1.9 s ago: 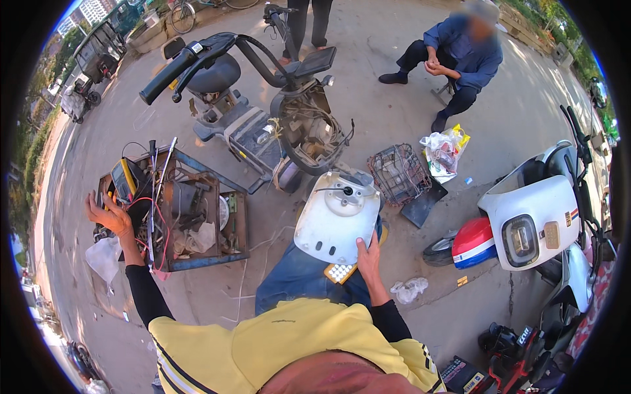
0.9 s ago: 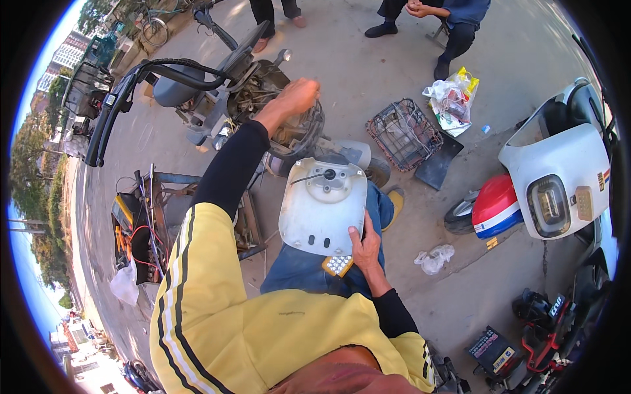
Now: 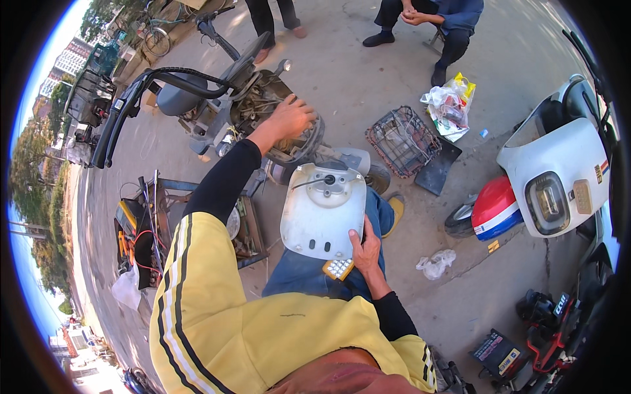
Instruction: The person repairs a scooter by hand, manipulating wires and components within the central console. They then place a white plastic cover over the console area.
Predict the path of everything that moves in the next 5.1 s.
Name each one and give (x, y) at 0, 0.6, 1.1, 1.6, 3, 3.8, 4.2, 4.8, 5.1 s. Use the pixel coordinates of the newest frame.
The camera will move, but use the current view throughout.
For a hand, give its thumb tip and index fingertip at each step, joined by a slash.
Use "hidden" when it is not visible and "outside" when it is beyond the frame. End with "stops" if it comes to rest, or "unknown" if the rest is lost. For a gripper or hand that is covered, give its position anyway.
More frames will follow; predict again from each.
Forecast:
bundle of scooter wires: (289, 139) (288, 142) (288, 144) (290, 140) (292, 143) (279, 115) (281, 111) (277, 133) (277, 133)
left hand: (307, 128)/(312, 118) (307, 128)/(307, 112) (305, 129)/(312, 120) (307, 131)/(310, 121) (308, 131)/(306, 122) (315, 133)/(311, 119) (315, 130)/(316, 112) (301, 188)/(294, 188) (284, 216)/(280, 220)

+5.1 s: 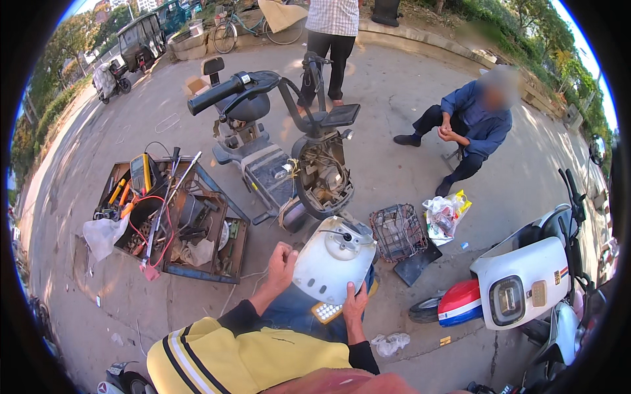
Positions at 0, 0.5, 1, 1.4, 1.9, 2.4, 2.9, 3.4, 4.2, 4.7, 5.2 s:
white and grey plastic headlight cover: (335, 260) (334, 257) (334, 254) (337, 251) (355, 245) (386, 247) (389, 247) (367, 246) (347, 259) (360, 235) (365, 220)
left hand: (296, 252)/(290, 254) (304, 250)/(301, 246) (304, 244)/(303, 242) (305, 238)/(308, 236) (322, 238)/(323, 233) (313, 240)/(317, 237) (307, 243)/(310, 242) (339, 238)/(338, 235) (319, 239)/(322, 244) (338, 221)/(343, 228) (347, 207)/(351, 210)
right hand: (350, 283)/(357, 275) (350, 279)/(355, 272) (353, 274)/(359, 265) (362, 267)/(368, 257) (384, 261)/(390, 249) (412, 263)/(413, 257) (408, 271)/(410, 263) (379, 277)/(396, 267) (365, 214)/(421, 168) (425, 243)/(406, 222) (417, 225)/(412, 202)

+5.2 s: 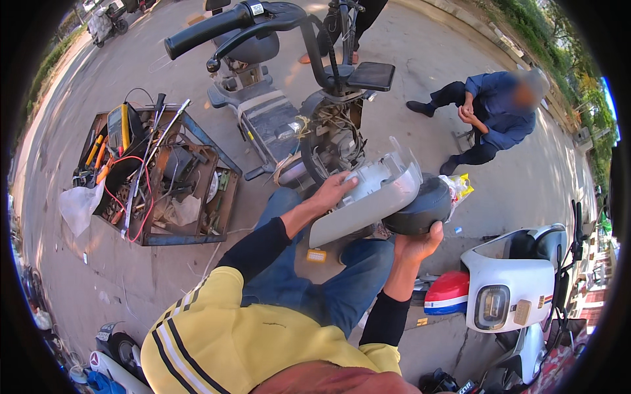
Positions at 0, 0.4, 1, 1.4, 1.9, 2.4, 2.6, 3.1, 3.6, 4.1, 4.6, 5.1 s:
white and grey plastic headlight cover: (377, 200) (364, 151) (353, 138) (352, 139) (350, 138) (343, 130) (343, 130) (343, 130) (335, 137) (330, 134) (321, 131) (320, 138)
left hand: (356, 178)/(360, 181) (332, 180)/(324, 161) (330, 172)/(318, 156) (329, 172)/(317, 155) (328, 175)/(316, 156) (326, 144)/(304, 106) (330, 138)/(303, 97) (334, 141)/(303, 99) (323, 138)/(293, 93) (305, 137)/(290, 95) (308, 169)/(283, 145) (318, 172)/(284, 150)
right hand: (438, 225)/(434, 193) (391, 148)/(428, 126) (368, 134)/(408, 107) (368, 136)/(408, 109) (366, 135)/(406, 109) (360, 130)/(398, 103) (358, 132)/(399, 102) (350, 136)/(398, 102) (356, 155)/(389, 150) (332, 164)/(361, 143) (356, 150)/(353, 139) (360, 122)/(340, 127)

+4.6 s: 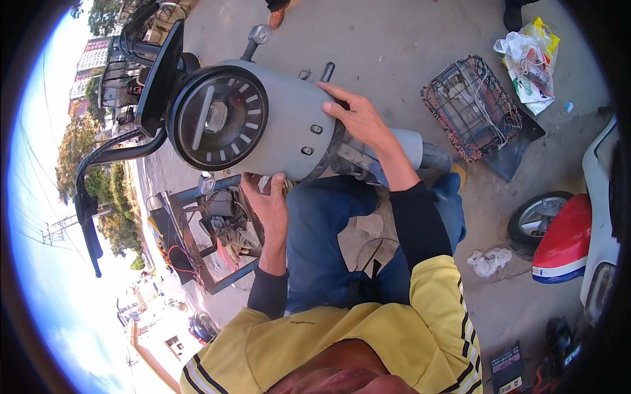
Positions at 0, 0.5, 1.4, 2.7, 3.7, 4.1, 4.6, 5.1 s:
white and grey plastic headlight cover: (261, 122) (273, 125) (313, 97) (256, 118) (285, 97) (293, 95) (307, 93) (292, 94)
left hand: (281, 172)/(247, 164) (290, 171)/(254, 164) (316, 160)/(268, 147) (231, 147)/(193, 136) (251, 148)/(262, 148) (305, 164)/(270, 135) (320, 151)/(271, 137) (312, 146)/(271, 139)
right hand: (323, 103)/(319, 85) (300, 63)/(299, 81) (339, 68)/(334, 53) (293, 153)/(301, 92) (305, 158)/(317, 103) (332, 149)/(354, 87) (330, 155)/(366, 88) (326, 151)/(359, 97)

